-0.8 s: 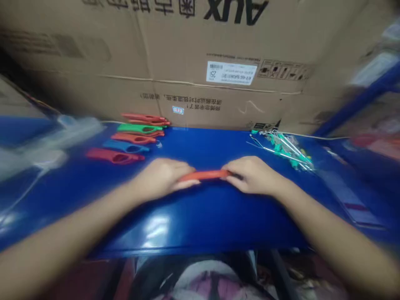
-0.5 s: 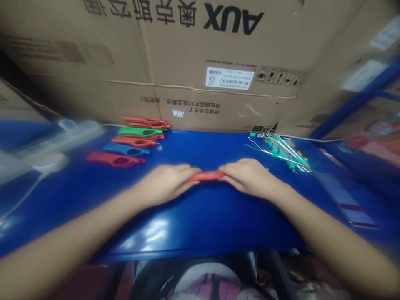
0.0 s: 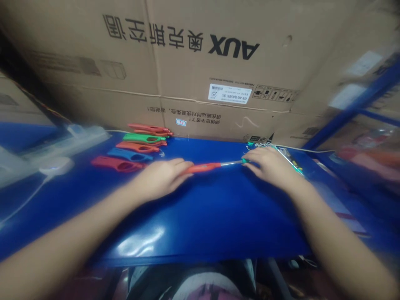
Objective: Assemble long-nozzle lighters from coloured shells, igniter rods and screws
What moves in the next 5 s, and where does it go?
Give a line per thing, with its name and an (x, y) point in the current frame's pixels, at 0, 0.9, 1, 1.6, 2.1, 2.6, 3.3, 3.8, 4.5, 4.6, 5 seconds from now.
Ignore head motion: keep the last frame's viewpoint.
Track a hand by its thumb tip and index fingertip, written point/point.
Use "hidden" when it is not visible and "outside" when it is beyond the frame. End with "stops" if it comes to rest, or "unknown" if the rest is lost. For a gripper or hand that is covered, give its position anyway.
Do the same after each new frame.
orange long-nozzle lighter: (201, 168) (202, 186) (202, 187) (203, 180) (204, 183) (204, 182) (204, 146) (204, 141) stops
red lighter shell half: (152, 133) (152, 133) (152, 133) (152, 133) (152, 133) (152, 133) (152, 133) (152, 133) (155, 130) (156, 128) (204, 177)
left hand: (190, 176)/(194, 167) (201, 193)/(192, 197) (201, 195)/(195, 196) (200, 185)/(201, 178) (200, 190)/(202, 183) (200, 188)/(202, 180) (200, 148)/(200, 142) (195, 139)/(196, 135) (153, 130)/(153, 130) (155, 129)/(156, 130) (202, 182)/(201, 182)
right hand: (244, 164)/(243, 162) (223, 187)/(221, 185) (222, 188)/(221, 187) (220, 179)/(219, 178) (224, 184)/(222, 182) (222, 183)/(222, 182) (224, 176)/(219, 171) (224, 177)/(219, 173) (222, 178)/(216, 174) (222, 178)/(216, 174) (219, 186)/(212, 173)

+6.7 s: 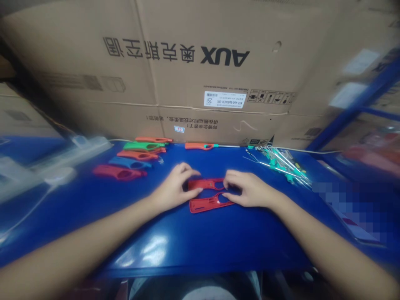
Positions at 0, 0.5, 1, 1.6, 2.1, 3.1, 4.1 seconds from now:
red lighter shell half: (209, 203) (208, 201) (207, 202) (207, 201) (203, 197) stops
metal igniter rod with green collar: hidden hidden hidden hidden (277, 157) (229, 181) (225, 188)
left hand: (201, 189)/(202, 176) (199, 198)/(207, 192) (192, 198)/(203, 191) (190, 198)/(202, 192) (184, 194)/(197, 189) (196, 186)/(192, 175) (201, 186)/(202, 184)
right hand: (225, 195)/(229, 192) (221, 196)/(220, 195) (218, 199)/(216, 195) (220, 186)/(218, 185) (264, 166)/(265, 164) (223, 185)/(221, 184) (221, 192)/(221, 192)

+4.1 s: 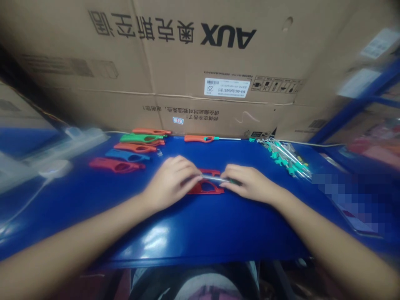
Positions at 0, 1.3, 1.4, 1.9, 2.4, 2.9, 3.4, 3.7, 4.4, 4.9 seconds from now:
metal igniter rod with green collar: (225, 181) (226, 178) (225, 178) (228, 186) stops
left hand: (201, 179)/(202, 177) (195, 181)/(205, 169) (195, 181)/(205, 171) (196, 187)/(200, 186) (196, 187)/(201, 186) (197, 187)/(203, 186) (198, 187)/(203, 186) (200, 187)/(204, 186) (202, 184)/(206, 183) (199, 186)/(204, 185)
right hand: (222, 185)/(221, 185) (224, 179)/(224, 180) (225, 180)/(224, 184) (225, 190)/(226, 191) (225, 191)/(222, 189) (226, 190)/(223, 191) (223, 193)/(215, 185) (218, 194)/(217, 192) (217, 193)/(218, 191) (218, 189)/(218, 190)

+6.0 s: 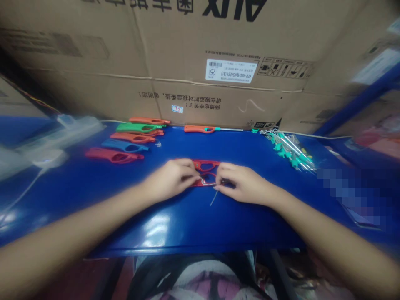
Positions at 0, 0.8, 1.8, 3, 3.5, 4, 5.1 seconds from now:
left hand: (199, 179)/(201, 180) (196, 186)/(210, 175) (194, 186)/(212, 179) (198, 189)/(203, 186) (201, 187)/(204, 185) (203, 189)/(206, 185) (203, 190)/(208, 188)

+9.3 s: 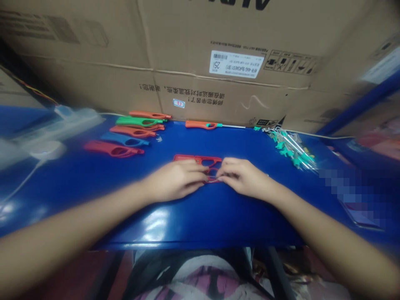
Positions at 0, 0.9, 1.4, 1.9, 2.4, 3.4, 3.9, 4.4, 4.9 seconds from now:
metal igniter rod with green collar: (234, 178) (234, 178) (233, 176) (234, 177) (234, 177) (240, 181) (241, 181) (240, 180) (246, 179)
left hand: (202, 184)/(212, 181) (203, 182)/(212, 180) (200, 182)/(206, 177) (197, 182)/(202, 179) (198, 181)/(204, 178) (204, 187)/(206, 181) (205, 187)/(206, 186) (203, 186)/(206, 184) (200, 186)/(206, 180)
right hand: (220, 177)/(217, 181) (221, 177)/(218, 180) (230, 171)/(227, 172) (226, 175)/(228, 178) (226, 175)/(236, 177) (219, 176)/(222, 181) (219, 173)/(224, 178) (226, 168)/(225, 170) (268, 149)/(270, 140)

